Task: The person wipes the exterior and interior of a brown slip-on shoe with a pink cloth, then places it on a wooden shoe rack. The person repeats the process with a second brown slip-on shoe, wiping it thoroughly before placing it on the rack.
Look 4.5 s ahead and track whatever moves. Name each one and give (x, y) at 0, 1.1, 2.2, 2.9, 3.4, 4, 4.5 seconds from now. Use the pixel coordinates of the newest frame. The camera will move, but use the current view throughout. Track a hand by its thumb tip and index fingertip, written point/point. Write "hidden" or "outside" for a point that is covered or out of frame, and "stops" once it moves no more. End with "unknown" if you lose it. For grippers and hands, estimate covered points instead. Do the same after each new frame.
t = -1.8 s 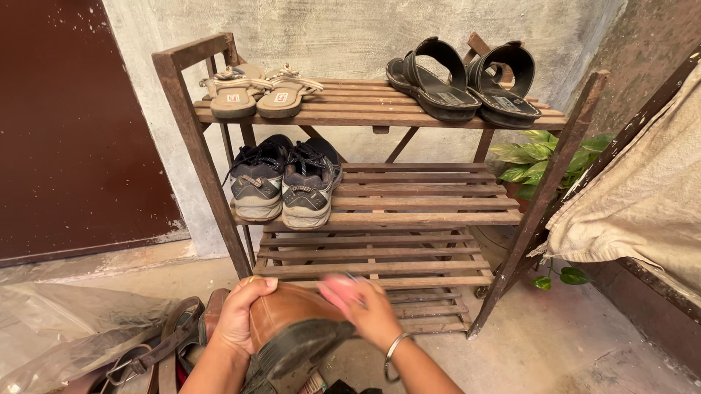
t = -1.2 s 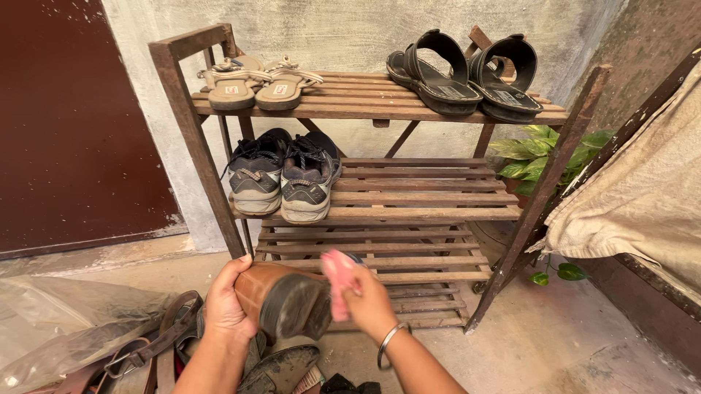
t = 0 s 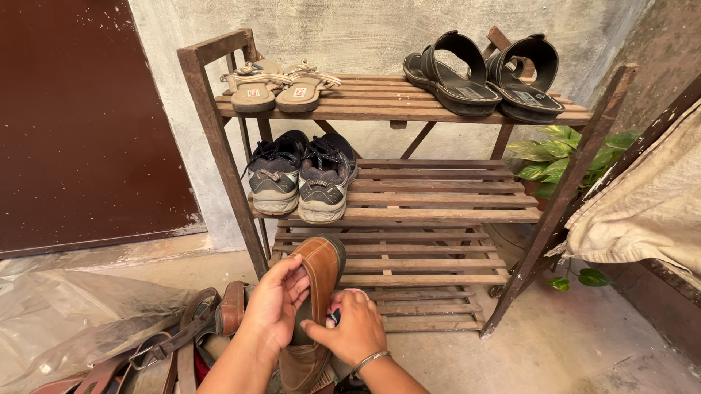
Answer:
brown leather slip-on shoe: (311, 306) (334, 356) (322, 328) (321, 341) (338, 346) (329, 347) (333, 329)
pink patterned cloth: (334, 314) (337, 271) (348, 324) (323, 320) (369, 288) (343, 298) (326, 297)
left hand: (295, 259)/(300, 261) (335, 333)/(337, 335) (310, 326)/(317, 326) (314, 326)/(324, 324) (330, 329)/(336, 335) (325, 318)/(332, 328) (311, 311)/(322, 313)
right hand: (309, 326)/(338, 307) (336, 288)/(335, 281) (359, 317)/(358, 318) (339, 344)/(322, 309) (369, 312)/(366, 287) (357, 324)/(354, 298) (343, 319)/(337, 299)

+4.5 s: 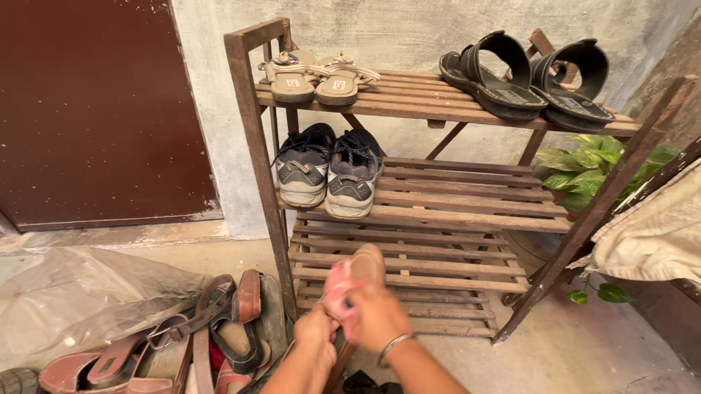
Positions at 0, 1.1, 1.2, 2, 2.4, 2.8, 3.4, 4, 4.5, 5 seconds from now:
brown leather slip-on shoe: (342, 323) (344, 328) (349, 329) (355, 346) (354, 353) (355, 321) (344, 310) (351, 340) (337, 332) (320, 314)
pink patterned cloth: (341, 290) (353, 298) (355, 298) (362, 301) (360, 329) (355, 321) (383, 335) (348, 300) (365, 285) (349, 337)
left hand: (321, 303)/(332, 306) (334, 307)/(339, 309) (332, 308)/(338, 309) (349, 327)/(355, 330) (343, 327)/(344, 333) (330, 319)/(338, 317) (327, 308)/(333, 308) (340, 319)/(343, 324) (325, 316)/(332, 317) (309, 303)/(314, 304)
right hand: (356, 313)/(351, 293) (356, 326)/(344, 306) (359, 329)/(346, 310) (364, 316)/(359, 288) (357, 330)/(356, 312) (360, 344)/(348, 322) (389, 321)/(386, 312) (365, 322)/(353, 313) (374, 300)/(368, 282) (372, 359)/(358, 350)

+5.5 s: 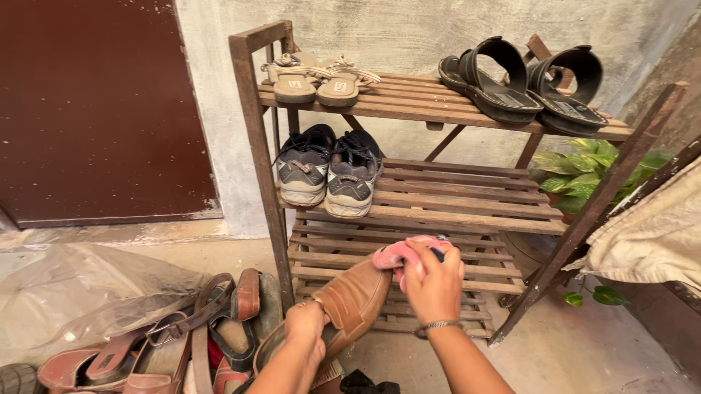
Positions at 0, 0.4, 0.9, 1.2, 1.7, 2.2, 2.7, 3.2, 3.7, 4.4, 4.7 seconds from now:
brown leather slip-on shoe: (334, 314) (325, 321) (327, 319) (327, 335) (323, 306) (335, 332) (330, 331) (333, 320) (330, 327) (332, 351) (327, 350)
pink patterned cloth: (405, 256) (348, 299) (346, 304) (352, 309) (395, 304) (393, 269) (356, 309) (348, 328) (399, 294) (365, 329) (350, 335)
left hand: (319, 303)/(324, 302) (313, 303)/(320, 304) (324, 321)/(327, 322) (320, 317)/(317, 319) (306, 311)/(311, 312) (321, 327)/(324, 332) (316, 321)/(325, 324) (321, 314)/(330, 316) (314, 310)/(321, 324) (335, 315)/(321, 329) (335, 312)/(323, 326)
right hand: (404, 266)/(406, 251) (369, 329)/(357, 309) (355, 323)/(347, 292) (363, 330)/(358, 312) (407, 291)/(403, 292) (399, 290)/(402, 261) (369, 330)/(366, 310) (359, 331)/(366, 309) (411, 274)/(417, 268) (359, 325)/(358, 325) (349, 354)/(354, 330)

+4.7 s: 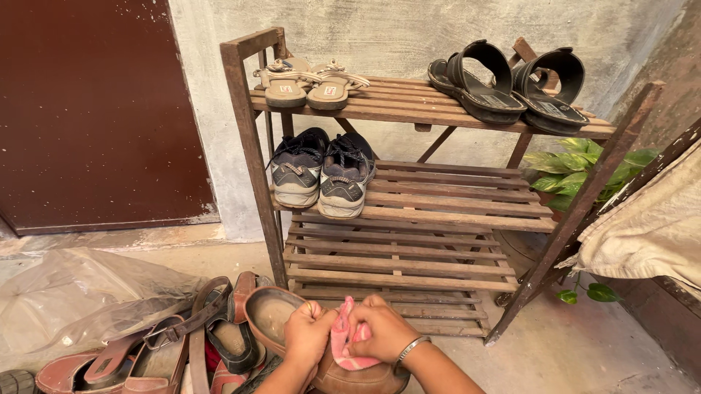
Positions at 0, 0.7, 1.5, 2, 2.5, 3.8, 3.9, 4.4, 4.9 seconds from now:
brown leather slip-on shoe: (326, 350) (313, 338) (324, 339) (329, 345) (304, 339) (322, 316) (322, 318) (292, 322) (303, 320)
pink patterned cloth: (348, 335) (354, 321) (354, 314) (340, 291) (357, 299) (389, 263) (371, 262) (337, 298) (398, 265)
left hand: (334, 312)/(322, 326) (333, 314)/(313, 324) (339, 313)/(323, 322) (335, 309)/(321, 318) (303, 296)/(298, 314) (303, 286)/(305, 301) (301, 285)/(303, 298) (283, 289)/(287, 305) (300, 283)/(295, 300)
right hand: (348, 353)/(353, 330) (360, 324)/(365, 298) (348, 355)/(355, 299) (347, 310)/(350, 293) (367, 323)/(361, 310) (391, 279)/(395, 262) (376, 294)/(382, 263) (347, 332)/(337, 310) (408, 254)/(402, 253)

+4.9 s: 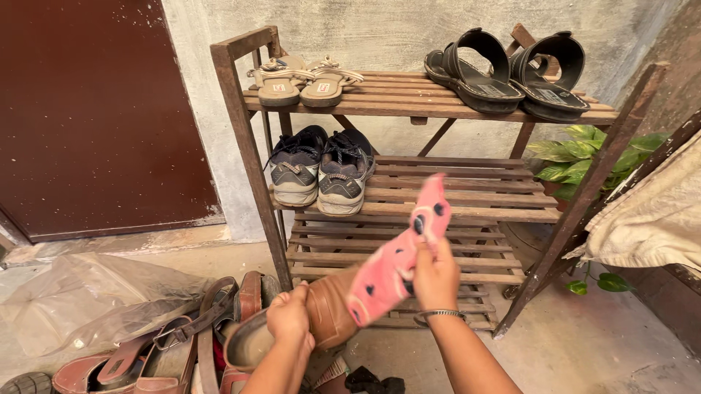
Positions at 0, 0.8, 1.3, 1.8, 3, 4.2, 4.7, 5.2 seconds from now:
brown leather slip-on shoe: (307, 320) (302, 310) (321, 305) (357, 288) (314, 310) (350, 303) (339, 277) (348, 276)
pink patterned cloth: (399, 260) (362, 270) (371, 309) (422, 275) (325, 331) (349, 300) (364, 308) (363, 296)
left hand: (302, 283)/(297, 300) (285, 277)/(286, 292) (306, 270)/(310, 289) (355, 325)/(324, 324) (307, 280)/(333, 290) (346, 275)/(359, 288) (320, 253)/(339, 264) (339, 266)/(355, 280)
right hand: (408, 249)/(402, 248) (360, 294)/(359, 271) (346, 286)/(359, 282) (390, 259)/(409, 267) (350, 368)/(328, 337) (359, 309)/(359, 288) (356, 347)/(352, 318) (361, 316)/(361, 277)

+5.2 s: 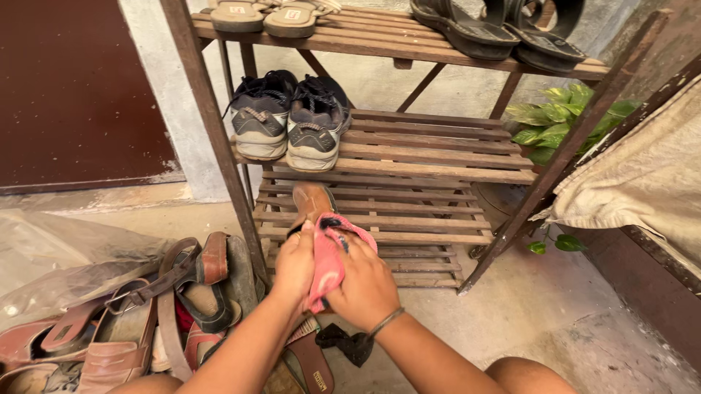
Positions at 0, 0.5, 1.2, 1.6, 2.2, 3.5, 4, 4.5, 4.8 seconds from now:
brown leather slip-on shoe: (315, 235) (299, 248) (298, 244) (303, 252) (308, 258) (280, 238) (279, 237) (268, 241) (324, 271)
pink patterned cloth: (332, 257) (329, 267) (332, 276) (337, 277) (340, 274) (315, 266) (321, 275) (339, 291) (322, 313)
left hand: (306, 225)/(323, 240) (268, 222)/(295, 221) (274, 233)/(294, 234) (278, 238)/(293, 241) (284, 239)/(303, 244) (238, 217)/(259, 211) (231, 222)/(251, 217) (197, 214)/(219, 203) (319, 228)/(333, 239)
right hand: (329, 278)/(330, 237) (308, 302)/(323, 262) (324, 242)/(328, 244) (339, 223)/(337, 238) (342, 228)/(334, 238) (296, 291)/(308, 256) (307, 302)/(312, 268) (328, 285)/(323, 287) (352, 260)/(342, 263)

